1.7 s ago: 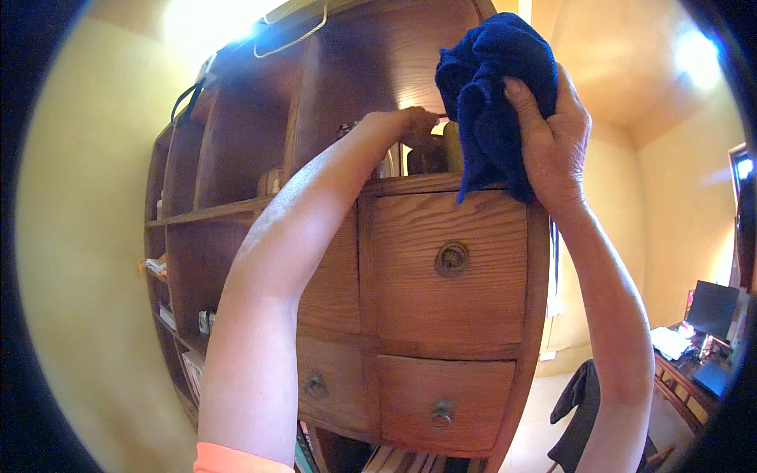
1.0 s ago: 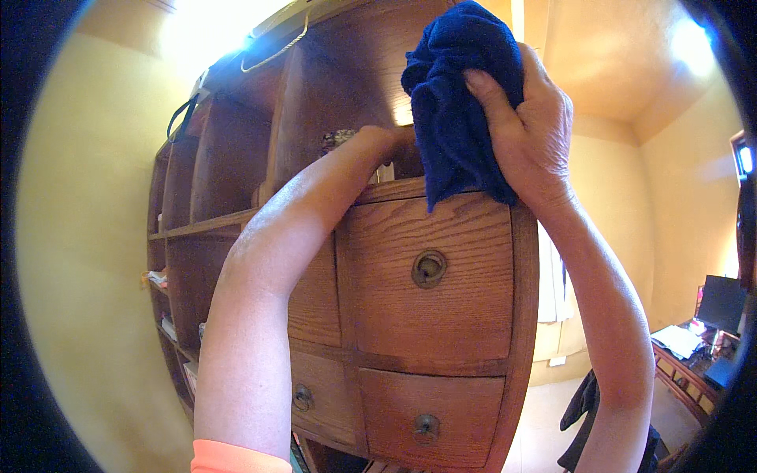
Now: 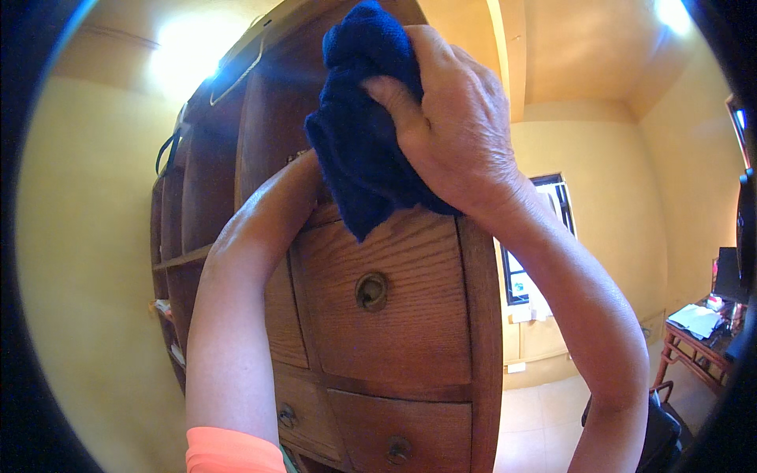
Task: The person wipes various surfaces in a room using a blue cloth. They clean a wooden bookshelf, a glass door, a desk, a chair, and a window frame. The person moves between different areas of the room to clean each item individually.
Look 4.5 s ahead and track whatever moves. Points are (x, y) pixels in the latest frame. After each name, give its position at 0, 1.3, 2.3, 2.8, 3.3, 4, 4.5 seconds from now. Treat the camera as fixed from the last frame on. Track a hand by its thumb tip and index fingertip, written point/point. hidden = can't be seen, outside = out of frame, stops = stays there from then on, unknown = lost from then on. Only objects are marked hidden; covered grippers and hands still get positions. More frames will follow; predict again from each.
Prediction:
blue cloth: (367, 124) (337, 105) (341, 161) (350, 130) (347, 143) (337, 154) (374, 136)
left hand: (411, 86)/(398, 86) (289, 161)/(298, 141) (292, 159)/(293, 122) (290, 169)/(299, 121) (292, 167)/(308, 156) (290, 172)/(301, 163) (291, 174)/(314, 156)
right hand: (376, 84)/(408, 62) (325, 72)/(339, 46) (307, 145)/(323, 124) (333, 118)/(347, 117) (322, 131)/(336, 124) (323, 134)/(338, 118) (346, 116)/(371, 103)

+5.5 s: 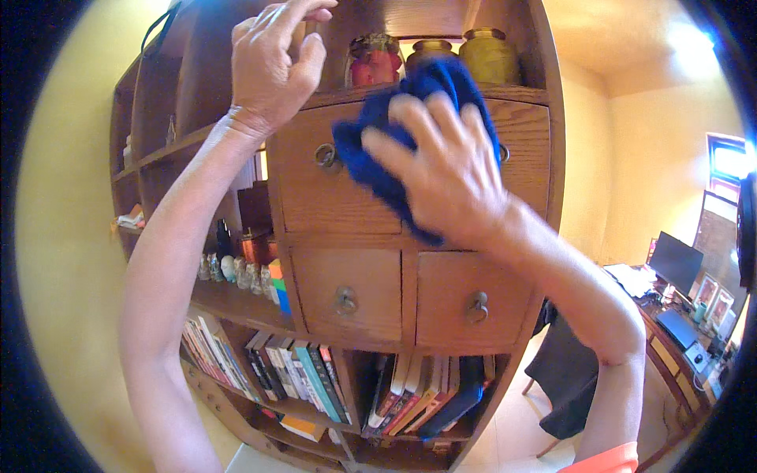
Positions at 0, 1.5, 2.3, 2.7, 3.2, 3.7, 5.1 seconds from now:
blue cloth: (408, 136) (425, 159) (276, 159) (316, 258) (370, 328) (400, 279) (464, 461)
left hand: (317, 33)/(337, 2) (185, 401)/(190, 396) (175, 436)/(178, 434) (184, 435)/(187, 433) (223, 427)/(230, 424) (231, 440)/(239, 437) outside
right hand: (408, 171)/(384, 144) (453, 163)/(418, 128) (296, 159)/(266, 148) (348, 272)/(313, 266) (376, 355)/(372, 349) (427, 289)/(394, 275) (464, 461)/(476, 449)

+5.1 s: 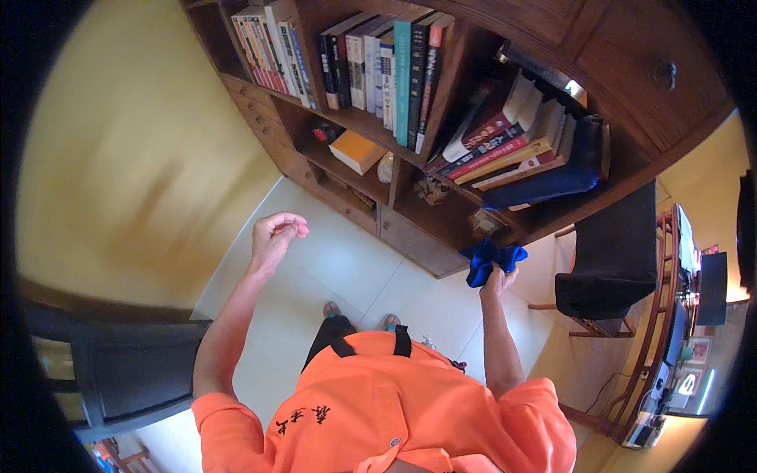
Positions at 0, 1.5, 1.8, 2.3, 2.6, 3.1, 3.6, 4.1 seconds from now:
blue cloth: (491, 260) (274, 258) (267, 245) (255, 286) (248, 326) (290, 51) (328, 127) (339, 117)
left hand: (294, 226)/(304, 223) (247, 283)/(253, 281) (242, 304)/(245, 299) (244, 333)/(246, 328) (241, 372)/(246, 369) (227, 280)/(231, 274) (271, 276)/(277, 273) (295, 270)/(298, 269)
right hand: (491, 260)/(507, 254) (277, 252)/(275, 249) (266, 242)/(260, 242) (247, 292)/(249, 294) (244, 316)/(236, 321) (298, 64)/(288, 64) (330, 140)/(323, 138) (340, 136)/(339, 132)

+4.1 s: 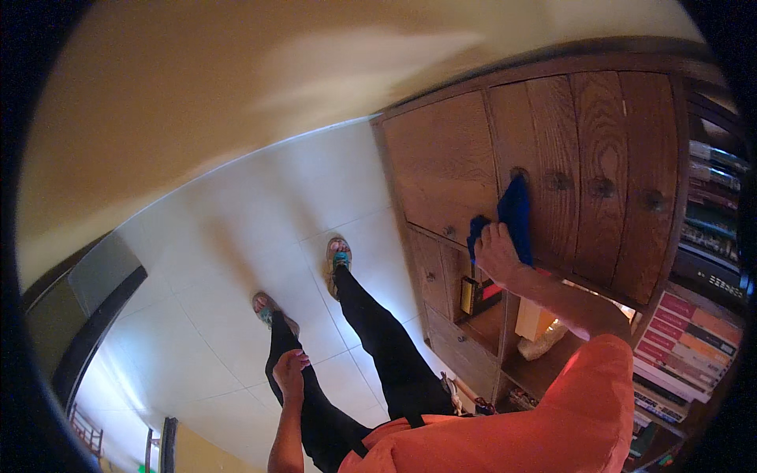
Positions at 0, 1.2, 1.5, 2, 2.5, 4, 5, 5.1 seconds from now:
blue cloth: (506, 225) (416, 153) (418, 202) (551, 107) (656, 156) (221, 471) hidden hidden
left hand: (297, 355)/(301, 352) (298, 340)/(302, 335) (300, 340)/(303, 337) (282, 355)/(285, 351) (272, 379)/(276, 375) (271, 451)/(270, 443) unknown
right hand: (485, 253)/(484, 237) (406, 170)/(403, 158) (414, 217)/(413, 213) (536, 131)/(534, 129) (642, 174)/(637, 157) outside/(218, 467) unknown

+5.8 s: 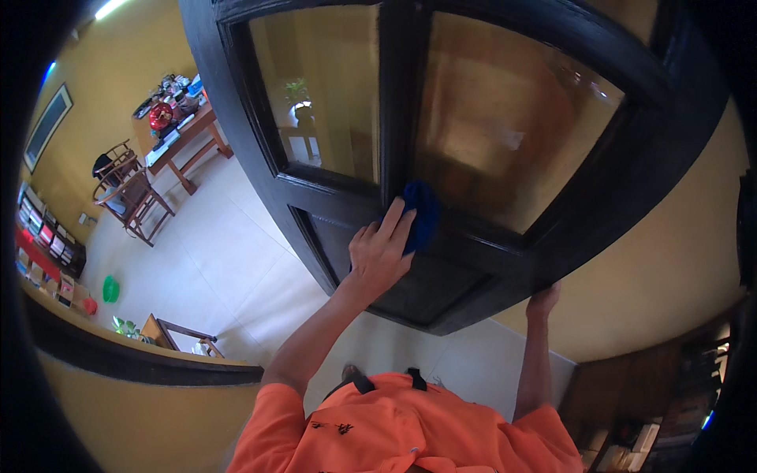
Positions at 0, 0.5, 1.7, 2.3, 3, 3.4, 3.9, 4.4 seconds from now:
blue cloth: (418, 216) (448, 207) (633, 24) (319, 327) (216, 297) (207, 221) (224, 169) (275, 149)
left hand: (410, 249)/(413, 217) (437, 220)/(439, 187) (619, 62)/(628, 32) (318, 312)/(309, 301) (209, 293)/(207, 287) (190, 220)/(197, 223) (215, 173)/(226, 181) (259, 151)/(264, 156)
right hand: (558, 274)/(551, 260) (550, 269)/(542, 253) (549, 273)/(542, 257) (408, 311)/(408, 315) (224, 290)/(222, 294) (221, 204)/(218, 206) (227, 152)/(232, 148) (278, 141)/(282, 140)

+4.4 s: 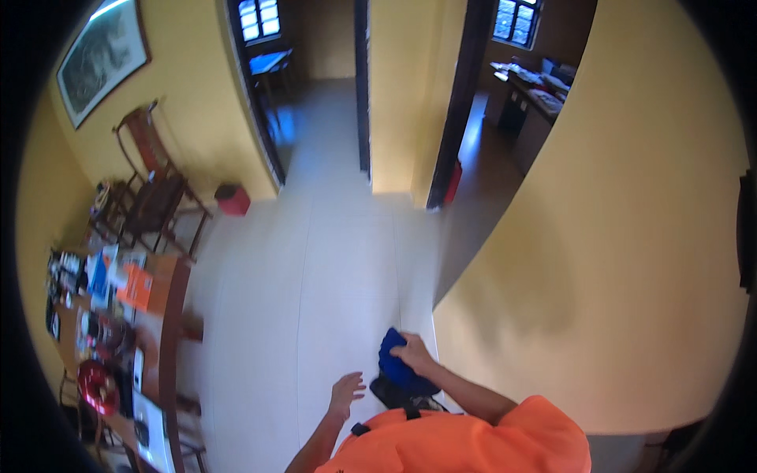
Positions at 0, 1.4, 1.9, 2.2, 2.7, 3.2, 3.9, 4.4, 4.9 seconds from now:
blue cloth: (400, 362) (462, 157) (479, 137) (477, 131) (468, 133) (480, 136) (533, 139) (560, 135) (564, 135)
left hand: (356, 376)/(359, 371) (448, 138)/(466, 153) (475, 126)/(480, 140) (473, 122)/(476, 134) (464, 124)/(468, 135) (475, 126)/(480, 137) (534, 136)/(537, 145) (533, 126)/(534, 133) (549, 136)/(549, 142)
right hand: (392, 349)/(389, 340) (471, 152)/(476, 155) (495, 55)/(496, 45) (476, 33)/(478, 24) (470, 32)/(469, 19) (487, 90)/(486, 86) (534, 135)/(537, 142) (559, 134)/(562, 133) (558, 136)/(561, 132)

